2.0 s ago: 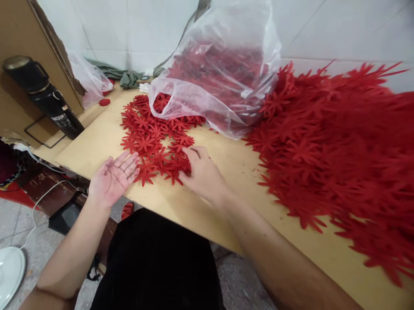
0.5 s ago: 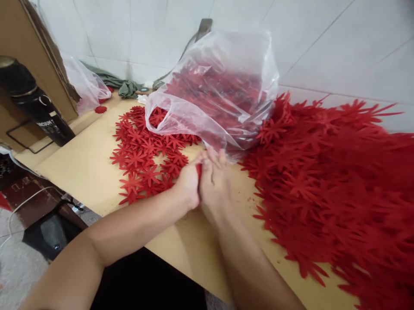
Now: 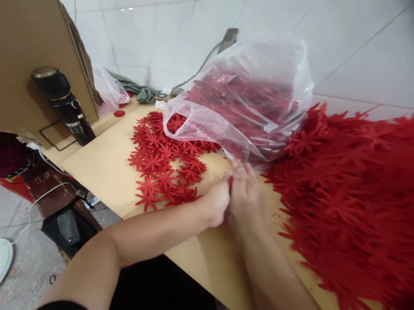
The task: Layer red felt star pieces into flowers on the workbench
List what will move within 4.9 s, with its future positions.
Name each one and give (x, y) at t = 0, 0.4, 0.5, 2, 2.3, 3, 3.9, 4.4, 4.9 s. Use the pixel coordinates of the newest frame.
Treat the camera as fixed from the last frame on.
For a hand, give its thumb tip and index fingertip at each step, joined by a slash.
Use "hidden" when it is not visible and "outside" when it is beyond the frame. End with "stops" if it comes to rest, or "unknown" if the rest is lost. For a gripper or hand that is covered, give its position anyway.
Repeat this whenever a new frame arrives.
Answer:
stack of red felt flowers: (230, 183) hidden hidden hidden hidden hidden hidden (213, 177) (244, 178)
left hand: (229, 171)/(246, 171) (220, 160)/(241, 159) (224, 164)/(244, 163) unknown
right hand: (230, 175)/(224, 159) (218, 174)/(218, 156) (232, 171)/(223, 157) (237, 173)/(227, 152) (218, 178)/(218, 152) (220, 177)/(222, 149) (217, 178)/(226, 150) (208, 180)/(214, 154) (277, 172)/(258, 165)

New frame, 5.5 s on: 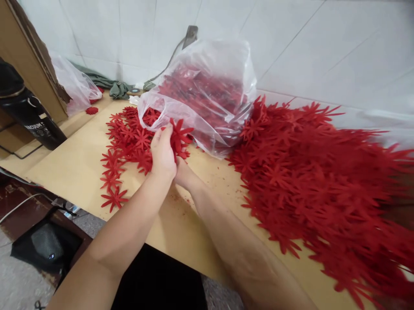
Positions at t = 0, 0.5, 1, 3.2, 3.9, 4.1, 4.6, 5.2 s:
stack of red felt flowers: (178, 138) (263, 186) (166, 151) (231, 176) (246, 172) (251, 170) (234, 163) (229, 161)

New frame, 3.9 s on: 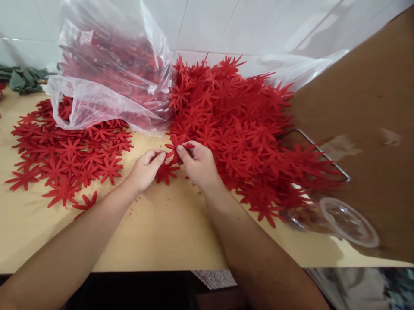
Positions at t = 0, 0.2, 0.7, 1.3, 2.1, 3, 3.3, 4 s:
stack of red felt flowers: (173, 152) (175, 149) (159, 147) (156, 145) (169, 153) (153, 148) (158, 152) (171, 157)
left hand: (165, 154)/(170, 157) (172, 158)/(174, 158) (157, 148)/(156, 152) (157, 148)/(152, 152) (165, 152)/(161, 161) (155, 148)/(149, 151) (161, 150)/(155, 155) (170, 156)/(166, 164)
right hand: (174, 145)/(177, 150) (177, 143)/(180, 158) (163, 158)/(164, 159) (215, 134)/(218, 138) (166, 155)/(164, 153) (197, 142)/(197, 143) (202, 140)/(207, 128) (171, 150)/(173, 160)

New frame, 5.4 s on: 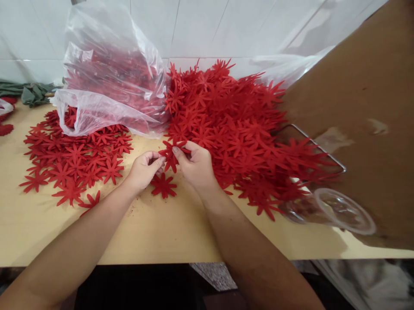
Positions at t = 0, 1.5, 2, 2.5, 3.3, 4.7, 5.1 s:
stack of red felt flowers: (171, 155) (166, 157) (162, 161) (164, 162) (163, 165) (149, 153) (154, 154)
left hand: (165, 159)/(163, 161) (174, 160)/(169, 157) (169, 158)/(163, 159) (170, 158)/(164, 160) (172, 161)/(166, 162) (151, 149)/(146, 148) (158, 152)/(155, 150)
right hand: (173, 147)/(172, 151) (168, 148)/(170, 153) (198, 134)/(199, 146) (183, 144)/(183, 138) (225, 123)/(232, 146) (177, 144)/(182, 156) (221, 128)/(220, 130)

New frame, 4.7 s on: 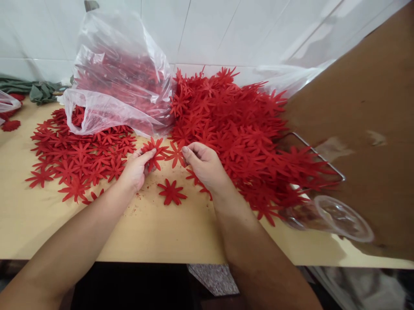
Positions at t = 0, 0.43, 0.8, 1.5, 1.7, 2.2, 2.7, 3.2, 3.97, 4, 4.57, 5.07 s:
stack of red felt flowers: (154, 153) (159, 154) (167, 155) (166, 162) (167, 163) (166, 158) (164, 160) (158, 157) (163, 159) stops
red felt flower piece: hidden hidden hidden hidden hidden hidden (183, 144) (182, 142) (203, 134) (210, 132) (202, 136) (206, 143)
left hand: (157, 150)/(152, 148) (163, 153)/(160, 151) (171, 158)/(166, 155) (171, 161)/(167, 160) (173, 162)/(169, 159) (172, 159)/(167, 161) (168, 159)/(165, 161) (163, 158)/(159, 156) (170, 159)/(166, 160) (169, 158)/(165, 160) (169, 163)/(165, 158) (170, 163)/(166, 158)
right hand: (182, 146)/(186, 158) (226, 132)/(224, 134) (169, 156)/(171, 157) (251, 125)/(229, 133) (193, 141)/(190, 141) (169, 157)/(171, 158) (184, 144)/(183, 150) (180, 146)/(180, 156) (206, 138)/(206, 151) (212, 137)/(211, 150) (202, 143)/(209, 147) (197, 143)/(201, 144)

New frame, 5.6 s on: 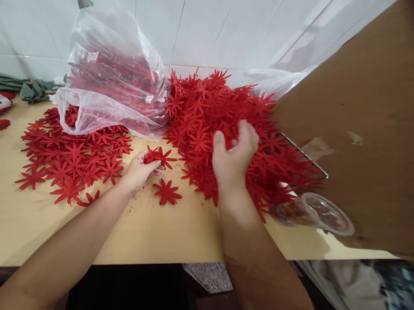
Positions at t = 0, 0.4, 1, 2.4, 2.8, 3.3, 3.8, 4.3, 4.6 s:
stack of red felt flowers: (158, 158) (154, 156) (160, 157) (151, 152) (150, 153) (150, 156) (158, 159) (169, 154) (171, 154)
left hand: (162, 162)/(159, 156) (163, 157)/(159, 157) (171, 160)/(166, 159) (165, 155)/(160, 156) (161, 155)/(162, 159) (158, 158)/(170, 157) (165, 170)/(171, 159) (165, 170)/(168, 159) (168, 162)/(168, 159)
right hand: (214, 134)/(230, 119) (171, 153)/(173, 162) (173, 149)/(181, 165) (229, 132)/(243, 123) (156, 162)/(157, 147) (183, 145)/(181, 148) (175, 151)/(177, 136) (168, 153)/(172, 155) (169, 152)/(172, 154)

